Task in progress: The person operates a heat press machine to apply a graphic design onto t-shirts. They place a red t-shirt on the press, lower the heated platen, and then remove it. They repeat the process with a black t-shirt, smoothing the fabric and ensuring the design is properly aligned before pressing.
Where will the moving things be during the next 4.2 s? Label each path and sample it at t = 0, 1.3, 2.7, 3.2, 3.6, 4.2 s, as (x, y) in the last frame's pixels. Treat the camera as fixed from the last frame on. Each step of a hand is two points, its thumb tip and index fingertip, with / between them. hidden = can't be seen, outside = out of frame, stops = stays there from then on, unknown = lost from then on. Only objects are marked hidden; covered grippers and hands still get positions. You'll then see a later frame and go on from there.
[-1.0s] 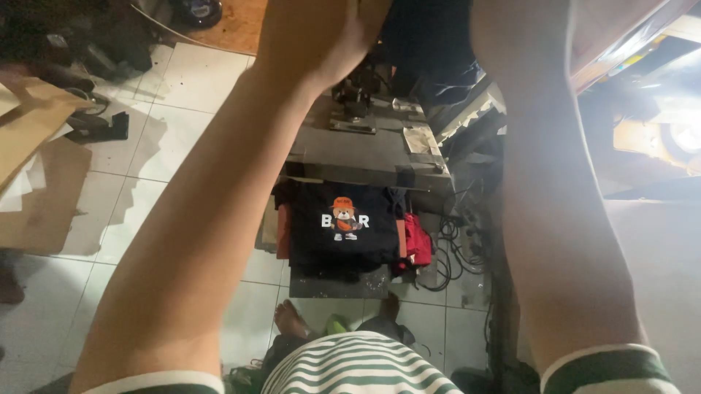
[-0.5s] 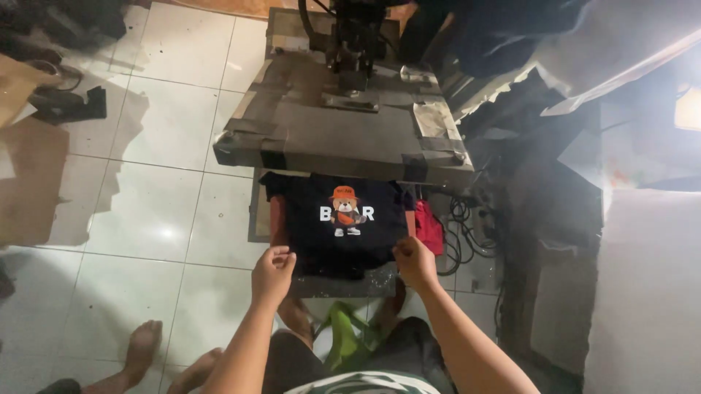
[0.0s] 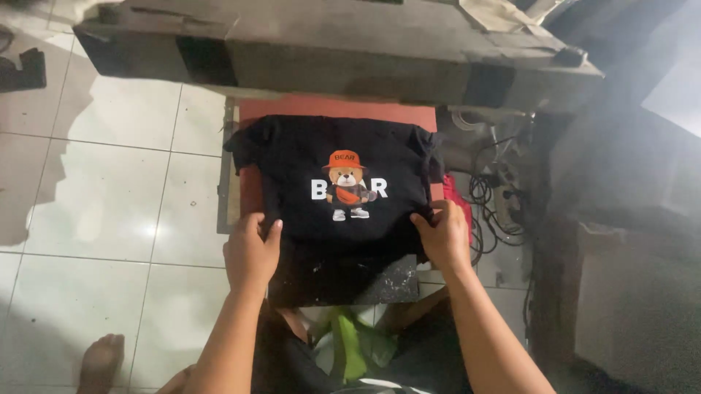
black t-shirt with bear graphic: (346, 188) (349, 208) (349, 213) (348, 227) (348, 226) (345, 232)
left hand: (277, 218)/(261, 217) (273, 264)/(264, 264) (275, 276)/(264, 268) (263, 262)/(254, 257) (276, 250)/(262, 247) (271, 231)/(257, 216)
right hand: (415, 216)/(434, 207) (423, 248)/(432, 245) (425, 255)/(431, 244) (434, 257)/(435, 246) (428, 244)/(432, 237) (421, 225)/(421, 221)

